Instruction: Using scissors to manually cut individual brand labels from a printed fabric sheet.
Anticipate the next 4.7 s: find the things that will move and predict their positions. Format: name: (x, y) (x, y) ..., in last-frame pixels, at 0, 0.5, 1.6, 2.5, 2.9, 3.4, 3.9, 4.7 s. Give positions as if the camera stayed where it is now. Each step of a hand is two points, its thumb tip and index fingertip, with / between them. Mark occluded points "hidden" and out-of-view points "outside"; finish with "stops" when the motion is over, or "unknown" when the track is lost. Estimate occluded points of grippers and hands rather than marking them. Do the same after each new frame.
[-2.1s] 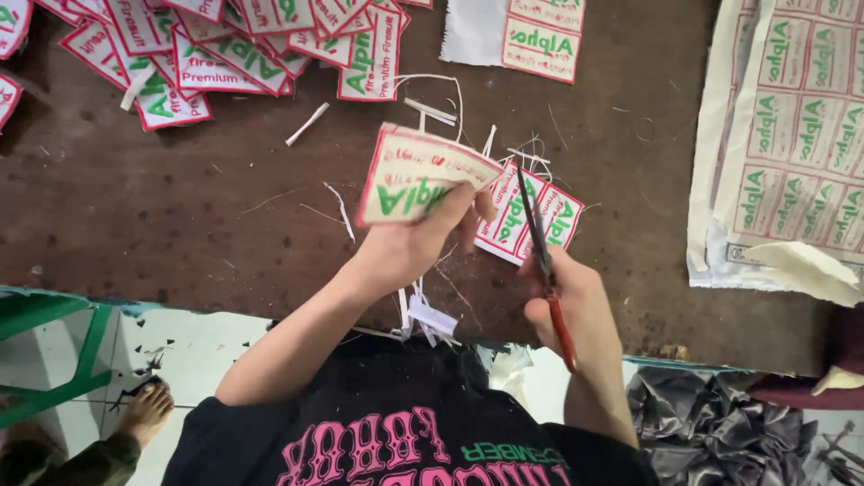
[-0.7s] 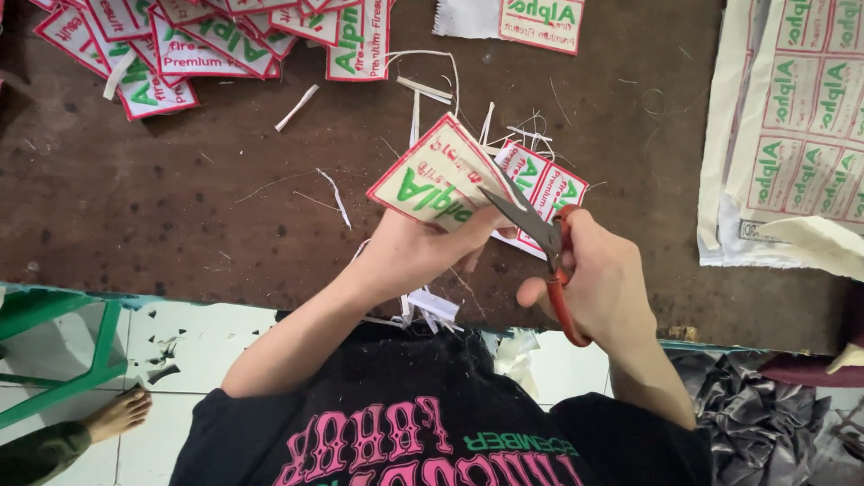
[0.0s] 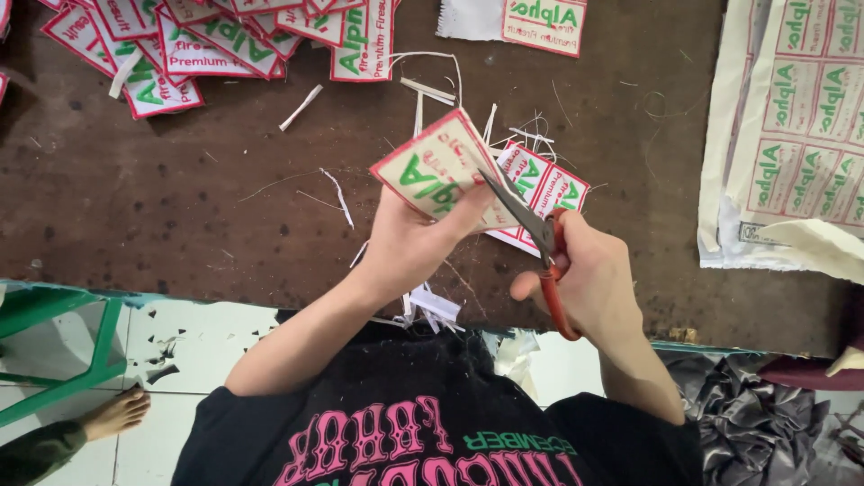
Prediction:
red-handled scissors: (543, 236) (535, 230) (527, 233) (516, 233) (510, 236) (512, 232) (557, 292) (601, 316)
Alpha fabric label: (445, 175) (456, 193) (464, 209) (446, 200) (455, 218) (452, 218) (289, 28) outside
Alpha fabric label: (521, 182) (521, 182) (521, 182) (521, 182) (521, 182) (521, 182) (521, 182) (580, 165)
Alpha fabric label: (562, 197) (562, 197) (562, 197) (562, 197) (562, 197) (562, 197) (562, 197) (645, 190)
left hand: (487, 200)/(489, 159) (499, 217)/(499, 175) (474, 191)/(471, 185) (455, 183)/(453, 172) (470, 198)/(468, 186) (466, 197)/(465, 183) (373, 24)/outside (534, 185)/(553, 176)
right hand: (502, 304)/(553, 260) (499, 305)/(548, 253) (488, 285)/(537, 250) (483, 298)/(523, 244) (487, 295)/(512, 239) (489, 285)/(515, 249) (622, 311)/(522, 292) (608, 336)/(557, 361)

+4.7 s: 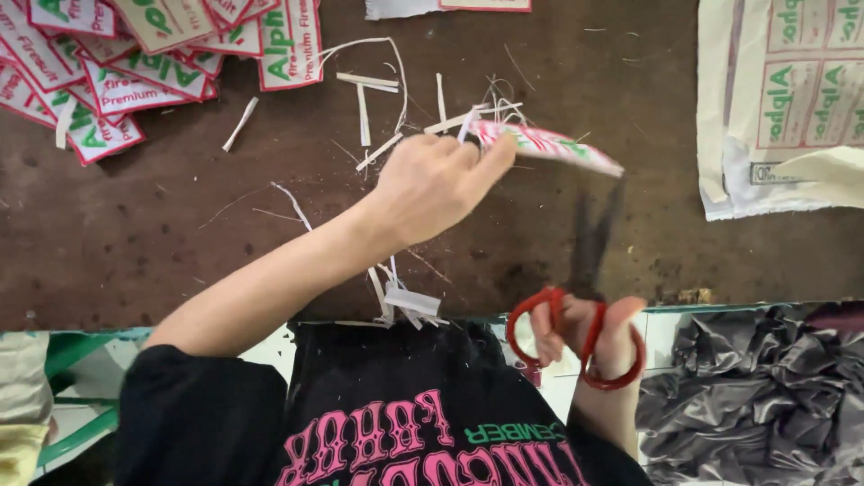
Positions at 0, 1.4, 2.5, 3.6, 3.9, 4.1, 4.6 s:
red-handled scissors: (583, 290) (527, 252) (505, 241) (498, 241) (491, 240) (488, 236) (486, 229)
Alpha fabric label: (513, 138) (383, 157) (338, 129) (338, 141) (328, 142) (346, 152) (332, 160)
Alpha fabric label: (583, 155) (428, 151) (397, 76) (369, 107) (363, 108) (371, 120) (350, 124)
left hand: (489, 161)/(509, 148) (422, 172)/(443, 191) (399, 148)/(441, 120) (441, 181)/(441, 140) (433, 179)/(432, 142) (440, 184)/(442, 153) (430, 154)/(427, 128)
right hand: (589, 312)/(544, 342) (492, 294)/(542, 272) (525, 290)/(500, 285) (518, 295)/(491, 280) (505, 286)/(488, 274) (502, 287)/(478, 270) (495, 280)/(479, 265)

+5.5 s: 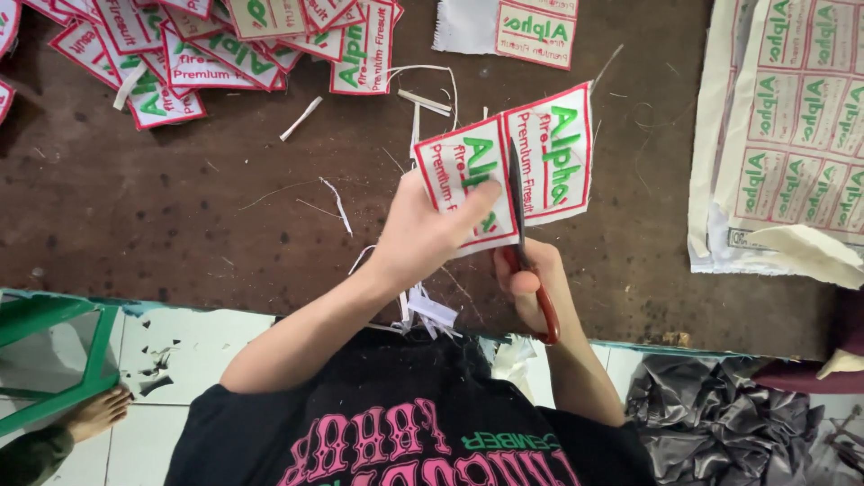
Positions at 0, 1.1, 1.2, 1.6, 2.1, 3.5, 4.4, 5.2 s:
red-handled scissors: (521, 246) (515, 234) (515, 234) (512, 234) (511, 235) (600, 223) (559, 269) (553, 271)
Alpha fabric label: (468, 186) (471, 207) (472, 207) (472, 218) (473, 223) (488, 255) (449, 218) (450, 225)
Alpha fabric label: (549, 154) (550, 179) (549, 175) (543, 181) (547, 194) hidden (562, 235) (562, 235)
left hand: (498, 183)/(501, 170) (488, 190)/(479, 189) (487, 184)/(481, 179) (492, 169)/(483, 171) (490, 176)/(482, 179) (448, 267)/(515, 285) (465, 205)/(467, 228) (456, 213)/(464, 229)
right hand: (530, 289)/(502, 285) (519, 283)/(496, 287) (519, 282)/(496, 282) (522, 285)/(481, 271) (516, 279)/(478, 267) (543, 240)/(530, 216) (587, 316)/(546, 305) (569, 322)/(539, 297)

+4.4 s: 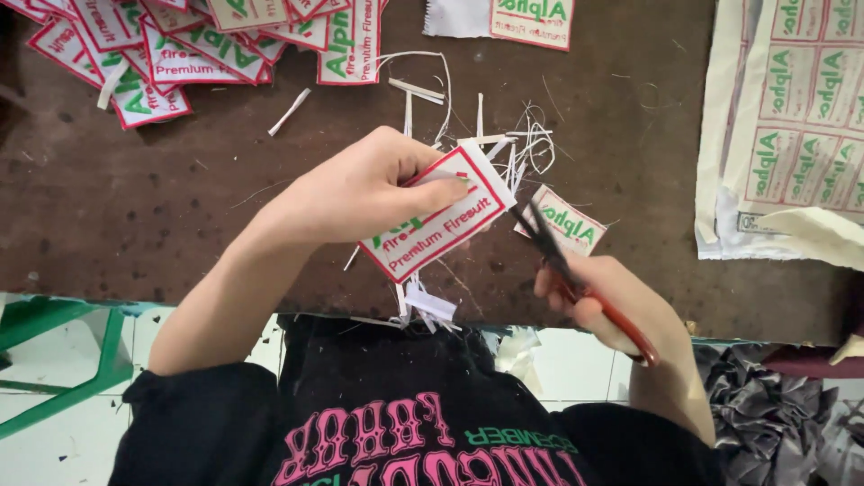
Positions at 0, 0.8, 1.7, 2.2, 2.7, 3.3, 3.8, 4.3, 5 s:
red-handled scissors: (556, 261) (550, 263) (535, 254) (529, 246) (523, 245) (519, 243) (516, 240) (520, 235) (538, 236)
Alpha fabric label: (439, 212) (441, 219) (442, 226) (440, 228) (441, 235) (443, 239) (441, 246) (473, 209) (429, 159)
left hand: (454, 198)/(458, 221) (446, 206)/(456, 222) (454, 208)/(469, 220) (460, 214)/(475, 231) (454, 207)/(462, 232) (454, 205)/(440, 239) (457, 206)/(448, 238) (482, 190)/(495, 186) (403, 127)/(468, 103)
right hand: (584, 309)/(544, 297) (565, 316)/(537, 289) (544, 304)/(539, 287) (541, 301)/(530, 279) (530, 298)/(524, 276) (519, 297)/(517, 276) (524, 291)/(518, 270) (471, 246)/(478, 249) (511, 267)/(520, 232)

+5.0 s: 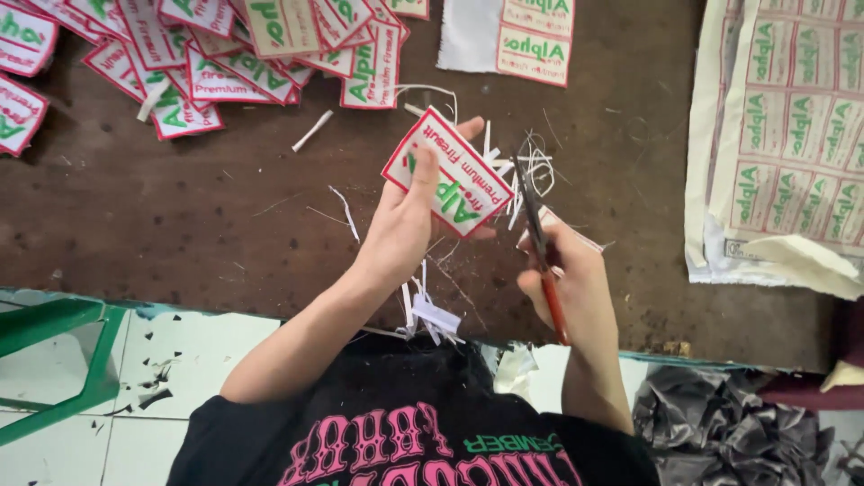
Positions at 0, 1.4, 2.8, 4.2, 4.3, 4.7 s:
red-handled scissors: (541, 250) (555, 248) (537, 244) (527, 248) stops
Alpha fabric label: (447, 173) (444, 175) (430, 177) (443, 197) (440, 193) (450, 200)
left hand: (427, 143)/(482, 126) (492, 210)/(493, 189) (481, 207)/(488, 202) (463, 206)/(470, 185) (461, 203)/(467, 185) (469, 212)/(477, 195)
right hand: (517, 276)/(524, 248) (528, 299)/(568, 272) (503, 301)/(549, 265) (502, 307)/(540, 270) (498, 306)/(536, 271) (496, 303)/(530, 264)

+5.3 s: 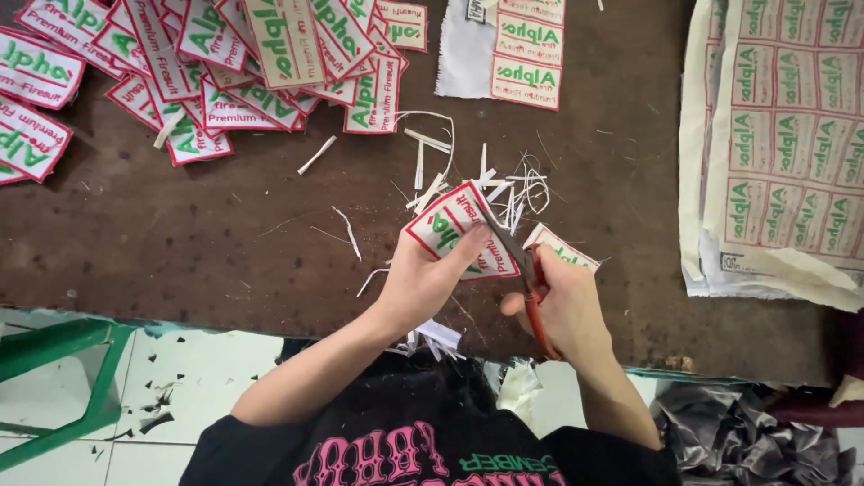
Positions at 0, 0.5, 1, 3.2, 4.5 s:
red-handled scissors: (527, 266) (527, 268) (523, 271) (586, 317) (614, 256)
Alpha fabric label: (463, 232) (474, 247) (477, 260) hidden (310, 62)
Alpha fabric label: (562, 254) (562, 254) (562, 254) (562, 254) (522, 232)
right hand: (494, 320)/(533, 286) (499, 329)/(533, 289) (498, 335)/(527, 290) (628, 341)/(554, 366) (549, 242)/(557, 234)

